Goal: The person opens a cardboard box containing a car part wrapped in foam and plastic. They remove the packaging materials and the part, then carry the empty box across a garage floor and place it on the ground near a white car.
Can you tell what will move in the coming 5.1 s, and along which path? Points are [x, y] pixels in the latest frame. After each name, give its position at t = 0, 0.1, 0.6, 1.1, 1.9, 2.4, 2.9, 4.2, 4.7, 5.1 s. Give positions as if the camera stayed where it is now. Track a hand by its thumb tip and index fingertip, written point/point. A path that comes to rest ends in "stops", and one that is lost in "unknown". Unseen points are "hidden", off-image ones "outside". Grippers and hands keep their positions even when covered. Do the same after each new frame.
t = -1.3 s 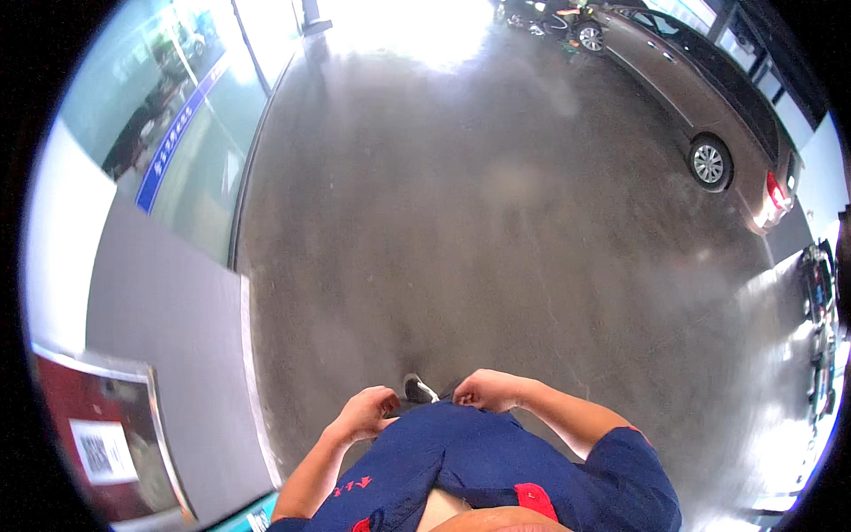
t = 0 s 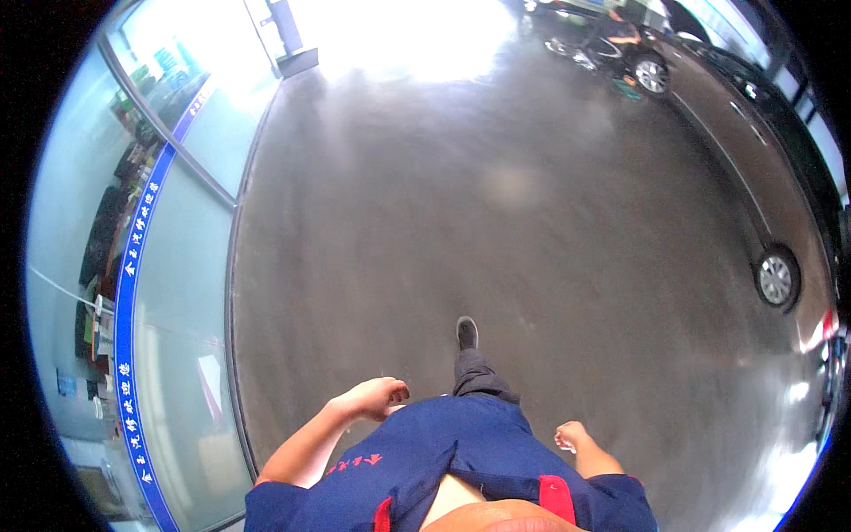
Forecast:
small white crumpled tissue: [566, 446] [557, 397] [481, 160] [439, 116] [392, 44] [380, 15] hidden outside hidden hidden
left hand: [402, 403]/[403, 390] [404, 353]/[405, 345] [364, 145]/[363, 148] [320, 111]/[321, 115] [320, 50]/[320, 52] [325, 47]/[325, 47] [323, 19]/[322, 21] [329, 7]/[329, 9] stops
right hand: [556, 429]/[554, 432] [541, 384]/[540, 389] [466, 154]/[465, 156] [430, 112]/[430, 115] [389, 46]/[389, 45] [374, 15]/[374, 16] [368, 15]/[368, 16] outside stops

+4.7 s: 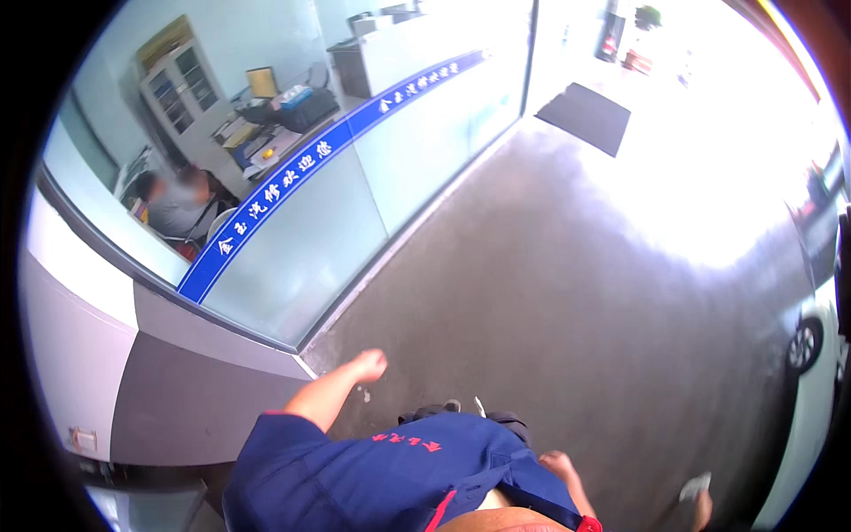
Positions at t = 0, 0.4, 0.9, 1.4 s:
left hand: [404, 347]/[403, 348] [488, 294]/[481, 300] [538, 189]/[535, 193] [591, 128]/[589, 131]
right hand: [542, 471]/[539, 472] [623, 332]/[623, 336] [645, 210]/[644, 214] [663, 176]/[661, 179]

